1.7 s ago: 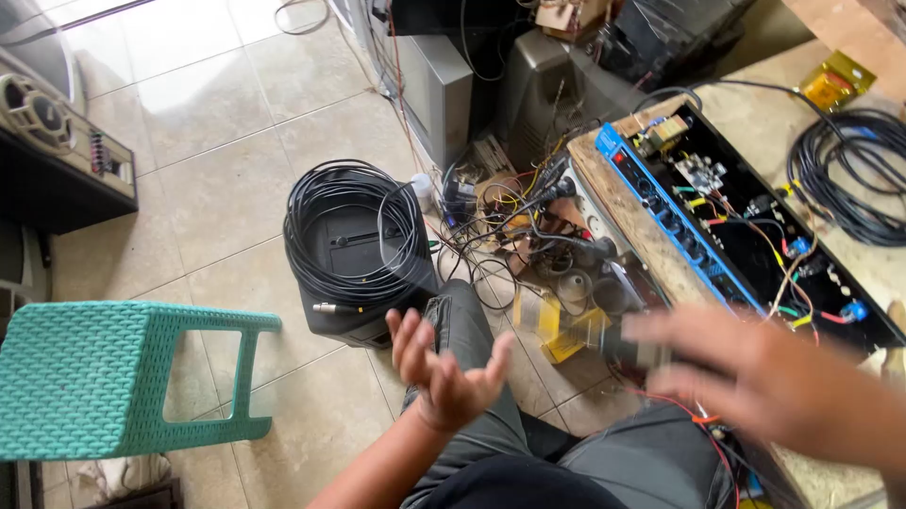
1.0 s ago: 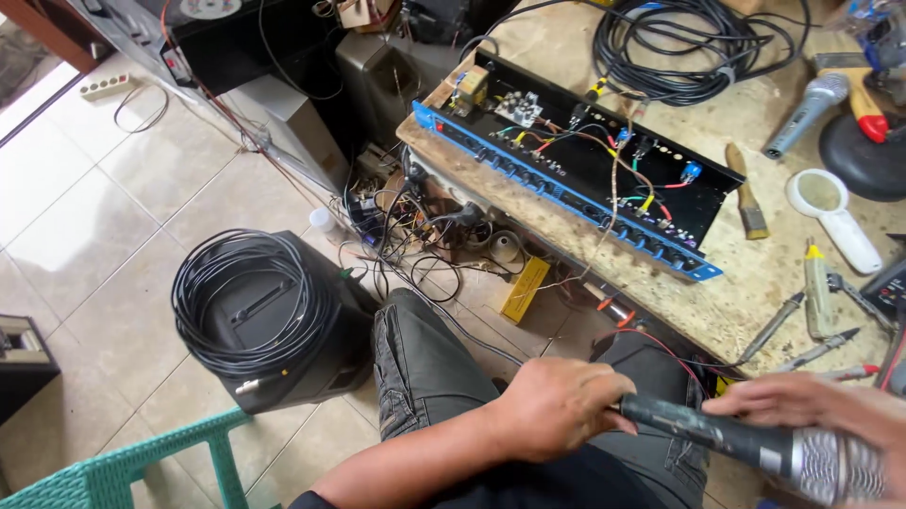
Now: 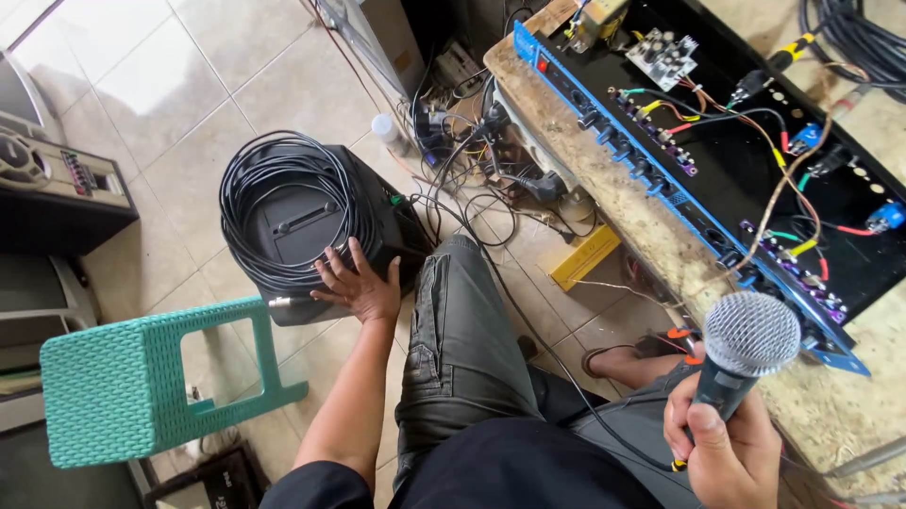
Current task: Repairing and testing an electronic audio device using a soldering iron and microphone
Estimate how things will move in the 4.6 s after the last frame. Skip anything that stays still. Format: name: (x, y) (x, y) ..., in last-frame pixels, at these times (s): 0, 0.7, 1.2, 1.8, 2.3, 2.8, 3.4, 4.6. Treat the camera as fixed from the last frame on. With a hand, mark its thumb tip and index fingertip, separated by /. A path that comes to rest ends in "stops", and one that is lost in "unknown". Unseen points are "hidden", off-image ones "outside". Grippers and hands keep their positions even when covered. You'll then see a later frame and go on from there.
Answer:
black wired microphone with silver grille: (733, 365) (650, 461) (611, 449) hidden hidden hidden hidden hidden
black speaker box: (314, 233) (314, 232) (314, 231) (290, 231) (294, 246) (295, 243) (297, 235) (318, 269)
left hand: (398, 259)/(351, 241) (356, 282)/(324, 267) (356, 286)/(335, 270) (384, 193)/(383, 188) (388, 194)/(381, 194) (391, 200)/(383, 198) (391, 201)/(385, 198) (628, 176)/(631, 165)
right hand: (701, 406)/(694, 356) (631, 468)/(605, 456) (601, 449)/(572, 449) (530, 398)/(523, 389) (515, 349)/(517, 347) (537, 371)/(529, 360) (550, 382)/(543, 372) outside

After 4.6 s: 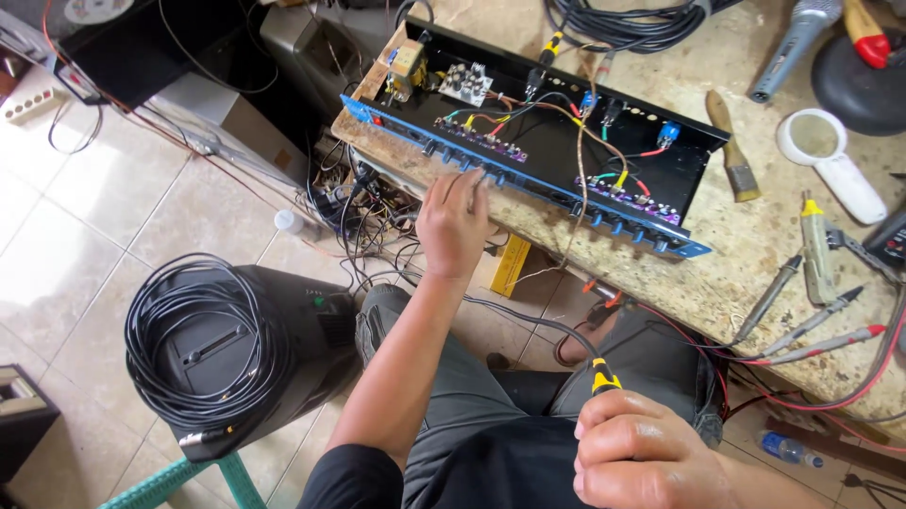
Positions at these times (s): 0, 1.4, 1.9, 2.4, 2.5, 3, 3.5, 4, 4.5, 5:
left hand: (483, 180)/(480, 171) (487, 185)/(476, 178) (494, 186)/(484, 180) (434, 155)/(401, 152) (435, 161)/(414, 143) (437, 161)/(423, 146) (437, 162)/(424, 142) (340, 216)/(319, 206) (165, 410)/(177, 424) (188, 429)/(201, 448)
right hand: (583, 495)/(584, 487) outside/(597, 503) outside/(591, 504) outside/(585, 499) outside/(588, 500) outside/(587, 502) outside/(587, 502) outside/(565, 495) outside/(508, 497) outside/(519, 494)

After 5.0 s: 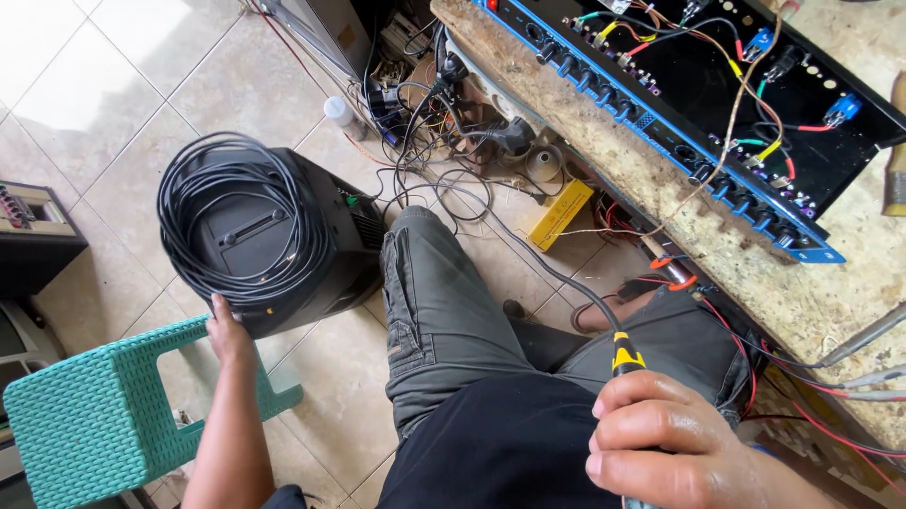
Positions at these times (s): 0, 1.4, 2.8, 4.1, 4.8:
black wired microphone with silver grille: (640, 503) outside outside outside outside
black speaker box: (272, 240) (297, 287) stops
left hand: (214, 295)/(222, 315) (515, 258)/(503, 235) (722, 159)/(731, 158) (597, 93)/(598, 96) (588, 83)/(603, 98)
right hand: (623, 498)/(591, 469) outside outside outside outside

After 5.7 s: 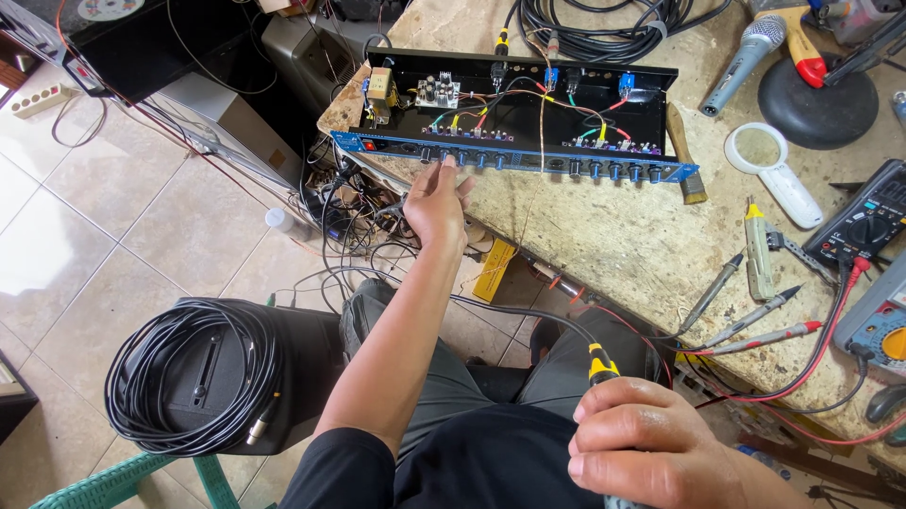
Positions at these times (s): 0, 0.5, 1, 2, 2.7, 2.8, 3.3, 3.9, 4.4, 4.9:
black wired microphone with silver grille: (623, 503) (626, 505) (626, 502) (626, 505) (621, 502) (618, 496) (622, 475) (624, 485) (625, 495) (623, 495)
right hand: (613, 496)/(576, 469) (610, 493)/(577, 470) (618, 493)/(578, 469) (619, 499)/(579, 474) (614, 494)/(575, 470) (611, 487)/(572, 464) (623, 475)/(576, 446) (618, 483)/(578, 455) (622, 495)/(576, 465) (619, 492)/(575, 464)

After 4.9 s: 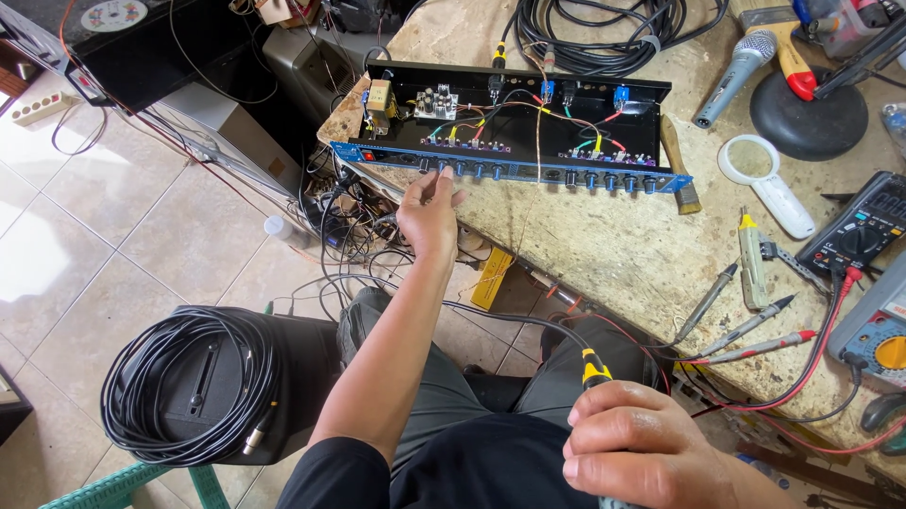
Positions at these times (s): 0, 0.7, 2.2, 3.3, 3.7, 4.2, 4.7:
left hand: (448, 171)/(439, 171) (459, 172)/(467, 178) (423, 165)/(430, 173) (444, 172)/(452, 178) (460, 172)/(472, 180) (464, 177)/(463, 178) (484, 181)/(491, 185)
right hand: (614, 501)/(570, 473) (607, 484)/(568, 461) (601, 504)/(568, 480) (598, 503)/(564, 483) (607, 504)/(569, 480) (605, 499)/(567, 477) (598, 502)/(569, 478)

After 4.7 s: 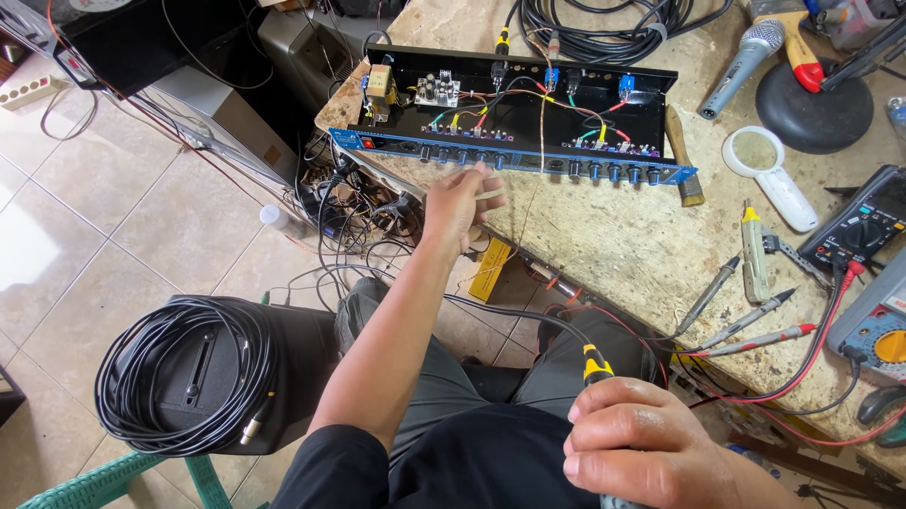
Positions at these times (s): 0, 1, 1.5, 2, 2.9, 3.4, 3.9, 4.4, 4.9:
black wired microphone with silver grille: (620, 502) outside outside (621, 508) outside outside outside outside outside
left hand: (485, 170)/(491, 174) (464, 166)/(464, 170) (458, 161)/(470, 168) (465, 163)/(470, 169) (462, 162)/(464, 167) (470, 169)/(469, 168) (480, 168)/(480, 169) stops
right hand: (601, 492)/(572, 468) (607, 504)/(574, 476) (608, 500)/(573, 475) (604, 500)/(570, 472) outside/(567, 483) (595, 508)/(567, 484) (585, 507)/(556, 481) outside/(544, 488) outside/(541, 505)

